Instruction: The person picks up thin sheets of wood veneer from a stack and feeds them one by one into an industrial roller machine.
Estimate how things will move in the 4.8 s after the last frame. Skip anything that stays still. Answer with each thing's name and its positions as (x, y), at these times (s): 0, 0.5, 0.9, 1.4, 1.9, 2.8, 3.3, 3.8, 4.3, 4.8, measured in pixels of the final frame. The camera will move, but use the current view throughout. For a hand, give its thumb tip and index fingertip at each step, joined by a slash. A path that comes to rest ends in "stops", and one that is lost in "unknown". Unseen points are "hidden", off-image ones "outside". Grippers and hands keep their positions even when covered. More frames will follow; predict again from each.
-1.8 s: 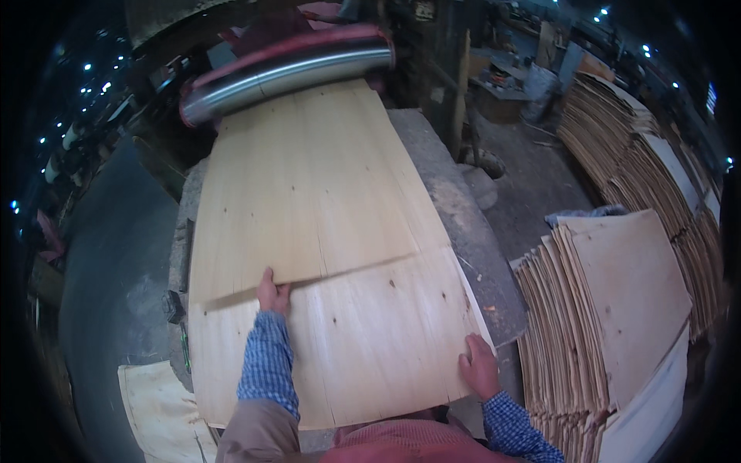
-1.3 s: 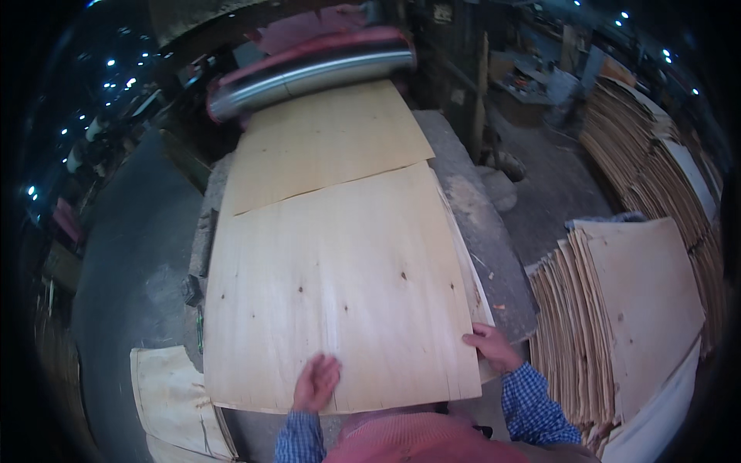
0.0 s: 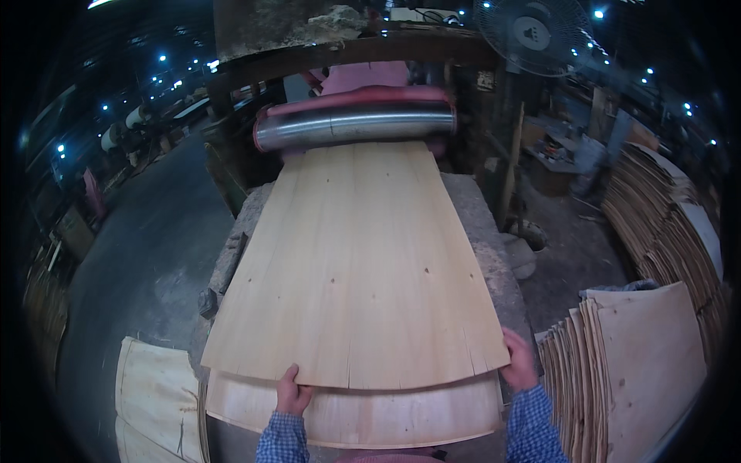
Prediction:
pale veneer sheet with small dark knots: (357, 255) (360, 217) (382, 188) (382, 188) (382, 188) hidden hidden hidden hidden hidden
pinkish veneer sheet with central cracks: (359, 414) (359, 414) (361, 329) (362, 296) (361, 280) (359, 198) (359, 198) (359, 198) hidden hidden
pinkish veneer sheet with two cracked streaks: hidden hidden hidden hidden hidden (358, 350) (351, 320) (359, 296) (350, 256) (348, 217)
left hand: (294, 365)/(304, 359) (316, 294)/(322, 295) (314, 413)/(333, 410) (280, 410)/(290, 398) (294, 425)/(300, 415) (321, 319)/(329, 323) (297, 435)/(332, 436) (297, 427)/(306, 418) (292, 370)/(302, 363) (318, 301)/(326, 304)
right hand: (504, 336)/(494, 329) (485, 409)/(497, 393) (479, 380)/(473, 373) (493, 376)/(484, 370) (511, 360)/(498, 352) (484, 396)/(490, 390) (482, 360)/(470, 348) (492, 378)/(483, 371) (508, 354)/(494, 351) (482, 404)/(490, 391)

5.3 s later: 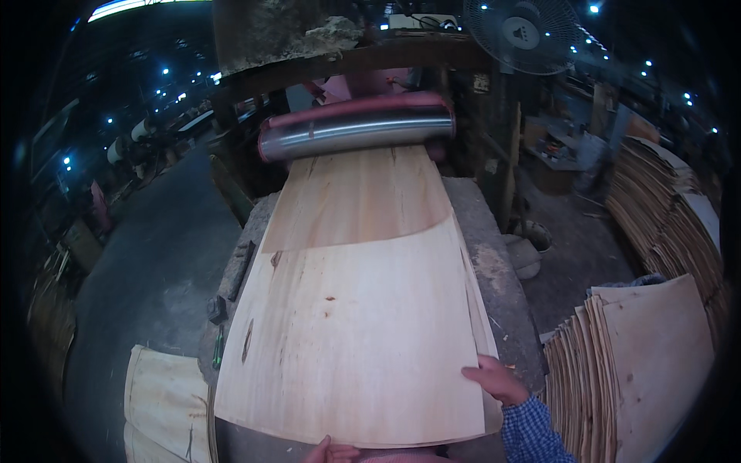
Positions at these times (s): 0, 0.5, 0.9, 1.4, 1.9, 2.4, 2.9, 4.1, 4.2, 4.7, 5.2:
pale veneer sheet with two edge knots: (353, 330) (359, 306) (346, 291) (359, 234) (383, 174) (383, 174) (383, 174) hidden hidden hidden hidden
pale veneer sheet with long knot hole: hidden hidden hidden (367, 385) (372, 346) (371, 311) (367, 296) (373, 210) stops
pale veneer sheet with large brown knots: hidden hidden hidden hidden hidden hidden hidden (371, 338) (371, 338) (361, 308) (361, 293)
left hand: (324, 435)/(352, 444) (303, 419)/(315, 412) (313, 421)/(324, 413) (321, 322)/(328, 324) (336, 359)/(343, 356) (288, 424)/(311, 417) (311, 445)/(323, 438) (332, 375)/(340, 374) (327, 404)/(338, 403) (325, 440)/(333, 448) (323, 441)/(334, 446)
right hand: (467, 368)/(459, 361) (496, 371)/(485, 367) (511, 353)/(501, 345) (475, 406)/(482, 388) (491, 398)/(503, 384) (500, 371)/(489, 360) (508, 382)/(498, 372) (487, 394)/(496, 387) (485, 397)/(494, 389) (484, 392)/(491, 387) (487, 389)/(496, 385)

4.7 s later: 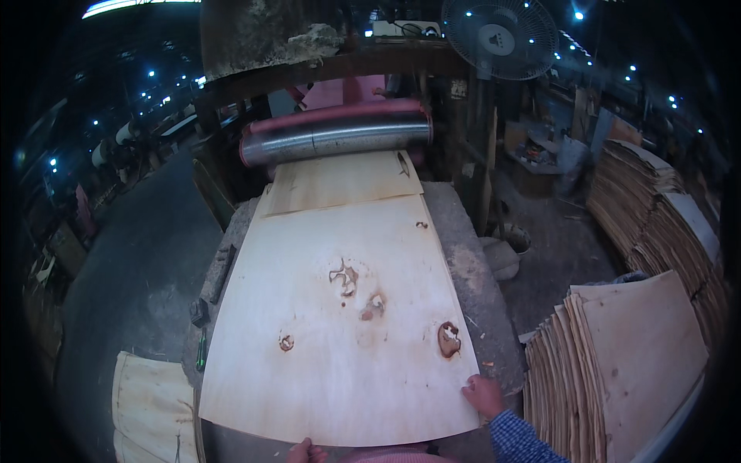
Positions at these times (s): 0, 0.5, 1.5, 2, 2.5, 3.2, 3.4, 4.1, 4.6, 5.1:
pale veneer sheet with large brown knots: (338, 307) (337, 291) (324, 224) (334, 184) (334, 184) hidden hidden hidden hidden hidden
pale veneer sheet with clustered knots: hidden hidden (346, 378) (341, 329) (337, 305) (321, 259) (322, 238) (330, 180) stops
smooth pale pink veneer sheet: hidden hidden hidden hidden hidden (303, 367) (303, 367) (324, 303) (346, 289) (349, 273)
left hand: (309, 440)/(317, 448) (307, 441)/(318, 446) (311, 322)/(321, 326) (296, 414)/(317, 417) (272, 413)/(284, 406) (273, 375)/(282, 366) (287, 339)/(296, 332) (308, 392)/(316, 390) (268, 414)/(285, 408) (293, 438)/(305, 435)
right hand: (464, 390)/(472, 385) (467, 387)/(476, 384) (466, 399)/(477, 386) (464, 376)/(458, 373) (469, 371)/(460, 367) (481, 340)/(469, 336) (460, 389)/(465, 377) (484, 380)/(488, 373) (487, 352)/(475, 349) (493, 381)/(483, 376)

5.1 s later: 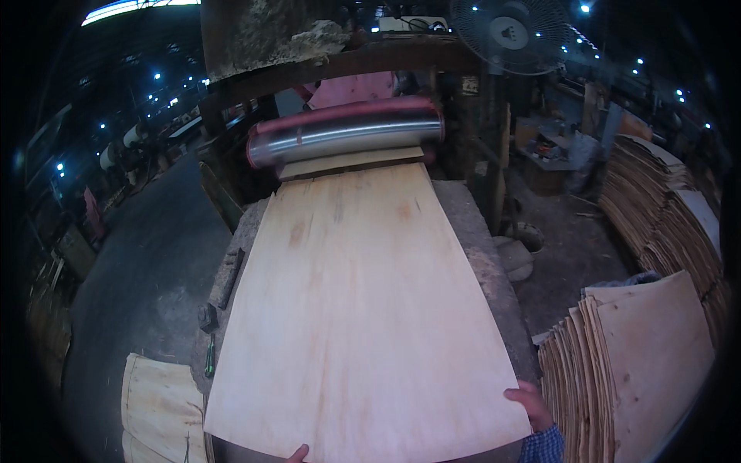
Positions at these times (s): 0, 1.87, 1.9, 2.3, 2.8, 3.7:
smooth pale pink veneer sheet: (359, 295) (352, 172) (352, 172) (352, 172) hidden hidden
speckled veneer sheet with split ends: hidden (355, 310) (355, 307) (358, 292) (349, 290) (351, 289)
left hand: (302, 445)/(315, 442) (284, 417)/(298, 406) (288, 417)/(301, 406) (304, 434)/(316, 428) (320, 433)/(334, 431) (315, 439)/(331, 455)
right hand: (507, 392)/(497, 386) (487, 376)/(478, 372) (485, 378)/(476, 373) (495, 377)/(486, 374) (485, 391)/(481, 393) (487, 390)/(482, 390)

